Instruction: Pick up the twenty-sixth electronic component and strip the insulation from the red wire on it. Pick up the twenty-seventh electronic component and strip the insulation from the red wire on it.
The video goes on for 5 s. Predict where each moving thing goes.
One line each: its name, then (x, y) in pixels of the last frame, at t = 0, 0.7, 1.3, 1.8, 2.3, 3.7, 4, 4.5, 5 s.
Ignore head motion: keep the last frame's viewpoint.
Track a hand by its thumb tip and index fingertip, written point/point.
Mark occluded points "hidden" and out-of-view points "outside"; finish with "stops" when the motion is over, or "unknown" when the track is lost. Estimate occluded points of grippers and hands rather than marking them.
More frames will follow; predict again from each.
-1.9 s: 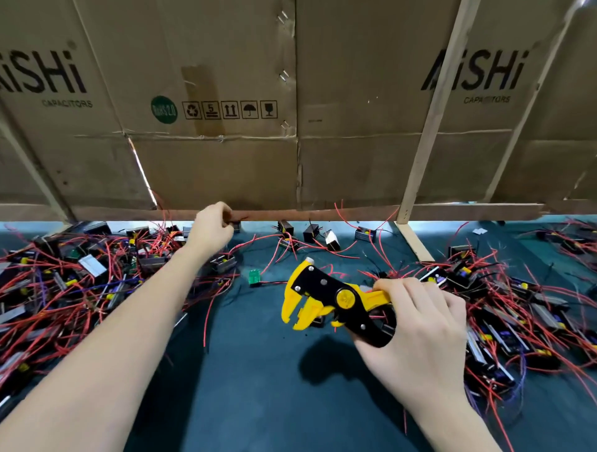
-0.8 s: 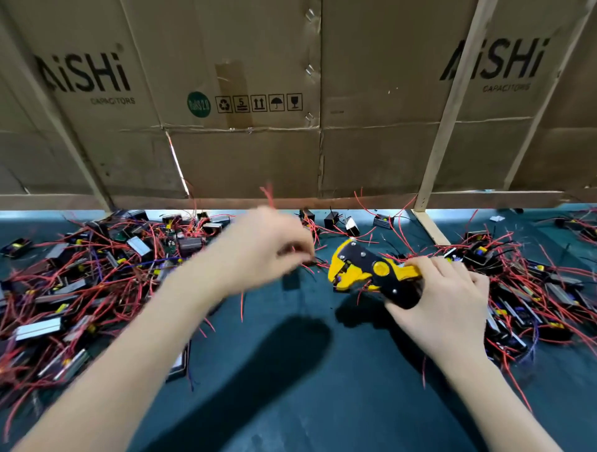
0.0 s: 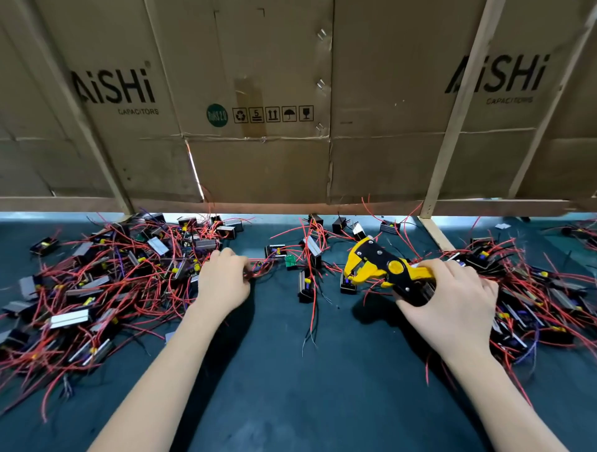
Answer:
yellow and black wire stripper: (390, 268) (389, 271) (388, 271) (388, 270) (377, 280) (366, 287) (365, 288) (364, 288) (373, 283)
black and silver component with red wires: (158, 246) (164, 248) (232, 289) (319, 341) stops
left hand: (250, 279)/(249, 270) (167, 257)/(154, 239) (282, 279)/(280, 277) (327, 271)/(305, 319) (325, 322)/(322, 322) (324, 312)/(322, 321) (324, 311)/(321, 321) (323, 314)/(322, 324) (330, 317)/(325, 319)
right hand: (399, 299)/(423, 274) (399, 300)/(421, 275) (399, 302)/(420, 276) (398, 298)/(419, 274) (393, 296)/(415, 278) (382, 313)/(406, 292) (379, 314)/(405, 297) (379, 307)/(406, 292) (383, 298)/(412, 282)

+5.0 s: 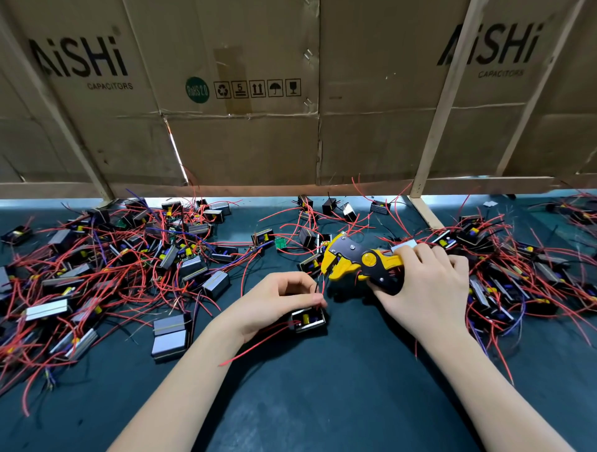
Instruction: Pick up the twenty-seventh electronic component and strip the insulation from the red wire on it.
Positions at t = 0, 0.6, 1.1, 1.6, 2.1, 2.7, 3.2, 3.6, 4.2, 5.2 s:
yellow and black wire stripper: (365, 263) (362, 268) (362, 268) (364, 268) (368, 253) (341, 293) (363, 268) (369, 246) (365, 249) (370, 246)
black and silver component with red wires: (308, 320) (305, 324) (306, 322) (305, 320) (303, 321) (363, 223) hidden hidden hidden hidden
left hand: (322, 298)/(317, 300) (320, 302)/(319, 299) (320, 299)/(320, 296) (319, 298)/(319, 294) (324, 306)/(317, 297) (388, 212)/(366, 210) (227, 190)/(231, 196) (180, 250)/(159, 254) (184, 237)/(174, 222) (199, 254)/(189, 248)
right hand: (375, 278)/(403, 261) (375, 284)/(400, 264) (372, 284)/(397, 266) (375, 291)/(403, 284) (377, 268)/(404, 248) (362, 315)/(372, 279) (365, 292)/(384, 261) (355, 277)/(375, 262) (361, 277)/(345, 270) (364, 265)/(350, 268)

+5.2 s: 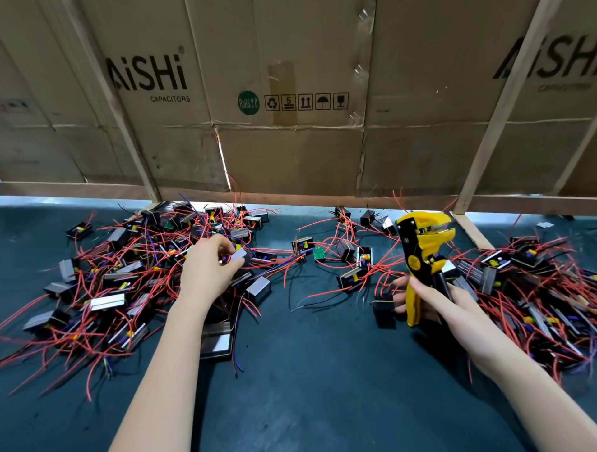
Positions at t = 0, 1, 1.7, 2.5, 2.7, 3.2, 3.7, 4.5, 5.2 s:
yellow and black wire stripper: (420, 263) (419, 262) (421, 262) (477, 245) (469, 245) (444, 254) (453, 249) (445, 256) (424, 267)
black component with yellow part and red wires: (352, 278) (352, 278) (352, 278) (361, 261) (300, 267) (311, 263) stops
black component with blue and red wires: hidden (259, 240) (361, 352) stops
black box component with thin wires: (383, 310) (383, 310) (383, 310) (442, 284) (440, 286) (424, 296) (382, 302) (359, 318) (363, 308)
left hand: (241, 259)/(233, 253) (258, 249)/(263, 235) (350, 322)/(360, 305) (333, 269)/(335, 262) (263, 253)/(263, 249) (408, 315)/(403, 288) (369, 303)/(364, 289) (351, 316)/(354, 304) (384, 280)/(384, 297)
right hand: (414, 283)/(395, 284) (415, 282)/(395, 285) (417, 281)/(396, 283) (464, 257)/(432, 267) (458, 258)/(426, 270) (437, 267)/(411, 279) (439, 268)/(462, 262) (440, 271)/(472, 263) (413, 284)/(435, 280)

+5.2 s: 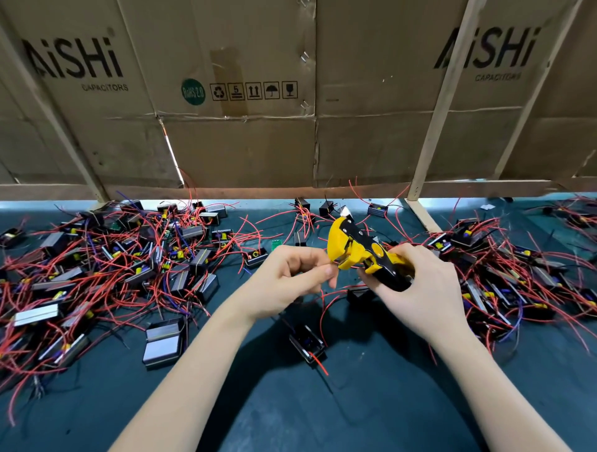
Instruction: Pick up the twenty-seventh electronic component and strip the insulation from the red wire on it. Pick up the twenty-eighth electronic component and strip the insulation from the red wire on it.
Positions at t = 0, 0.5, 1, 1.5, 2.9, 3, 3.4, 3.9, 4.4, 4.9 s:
yellow and black wire stripper: (371, 253) (360, 258) (439, 226) (451, 220) (406, 237) (387, 242) (381, 247) (377, 250) (364, 252) (352, 268)
black box component with thin wires: (291, 300) (283, 303) (258, 261) hidden hidden hidden hidden hidden hidden hidden
black and grey component with red wire: (359, 295) (359, 295) (359, 295) (359, 295) (279, 253) (282, 280) (282, 278) (282, 278) (281, 291) (278, 291)
left hand: (331, 269)/(331, 286) (324, 284)/(316, 304) (242, 201)/(247, 210) (189, 190)/(148, 158) (297, 264)/(282, 261) (298, 291)/(289, 282) (305, 371)/(322, 339) (249, 252)/(245, 238) (294, 287)/(293, 287) (297, 291)/(300, 293)
right hand: (361, 271)/(382, 265) (360, 263)/(379, 270) (421, 231)/(412, 252) (434, 225)/(412, 247) (393, 242)/(375, 270) (378, 250)/(367, 277) (370, 257)/(364, 279) (363, 261)/(362, 283) (354, 276)/(374, 282) (364, 295)/(391, 279)

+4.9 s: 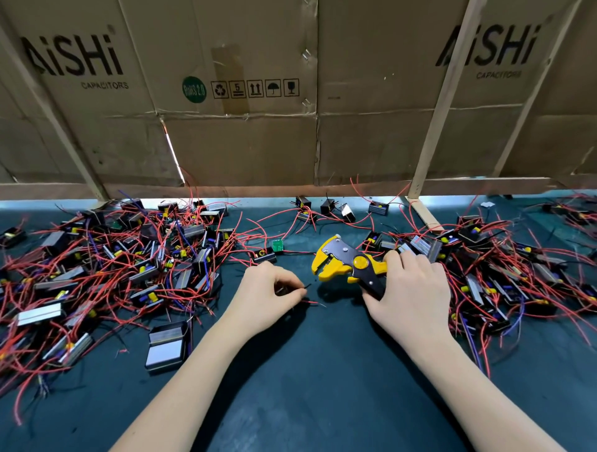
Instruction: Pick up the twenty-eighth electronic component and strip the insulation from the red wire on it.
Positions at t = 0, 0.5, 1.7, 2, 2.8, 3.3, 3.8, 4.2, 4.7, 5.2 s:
yellow and black wire stripper: (355, 266) (349, 270) (348, 271) (360, 266) (353, 270) (353, 271) (356, 270) (345, 281) (357, 277) (366, 251)
black and grey component with red wire: (282, 289) (286, 291) (286, 296) (285, 293) (284, 284) (284, 285) (283, 296) (325, 235) hidden hidden
left hand: (301, 289)/(303, 291) (304, 294)/(307, 301) (312, 306)/(306, 304) (303, 296)/(302, 299) (303, 283)/(303, 286) (305, 286)/(304, 287) (305, 307)/(293, 294) (354, 240)/(341, 230) (360, 230)/(359, 202) (165, 239)/(175, 235)
right hand: (367, 293)/(395, 277) (359, 296)/(387, 281) (352, 293)/(384, 285) (361, 285)/(398, 277) (353, 292)/(386, 291) (354, 291)/(384, 293) (358, 291)/(391, 280) (354, 305)/(377, 285) (348, 295)/(371, 279) (351, 276)/(339, 267)

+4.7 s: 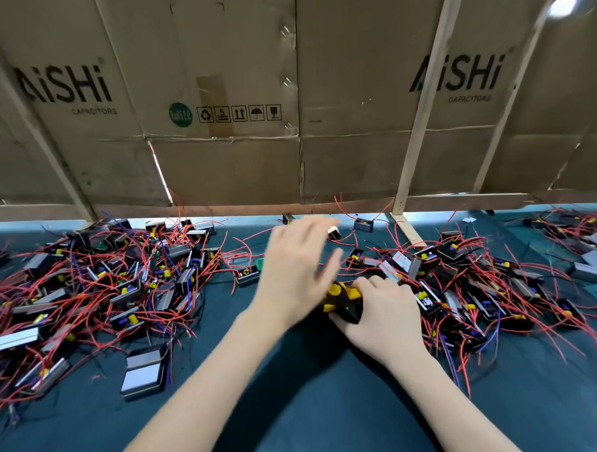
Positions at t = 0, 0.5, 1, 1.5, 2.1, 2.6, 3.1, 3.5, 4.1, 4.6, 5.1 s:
yellow and black wire stripper: (338, 294) (343, 269) (347, 272) (346, 269) (344, 271) (346, 273) (360, 265) (347, 274) (328, 295) (328, 289) (331, 290)
small black component with red wires: hidden hidden hidden hidden (189, 176) (281, 321) (274, 328) (277, 321) (278, 319) (282, 320) (285, 321)
left hand: (336, 249)/(335, 222) (147, 260)/(157, 256) (194, 260)/(199, 254) (194, 246)/(203, 242) (187, 171)/(188, 162) (281, 314)/(277, 310) (266, 325)/(282, 321) (281, 309)/(283, 307) (282, 313)/(282, 311) (287, 308)/(285, 309) (289, 307)/(288, 309)
right hand: (328, 313)/(352, 296) (327, 295)/(318, 286) (326, 296)/(322, 301) (325, 294)/(321, 299) (322, 293)/(323, 302) (326, 290)/(328, 303) (336, 286)/(343, 298) (352, 295)/(375, 278) (345, 320)/(366, 299) (336, 315)/(367, 303) (340, 318)/(369, 310)

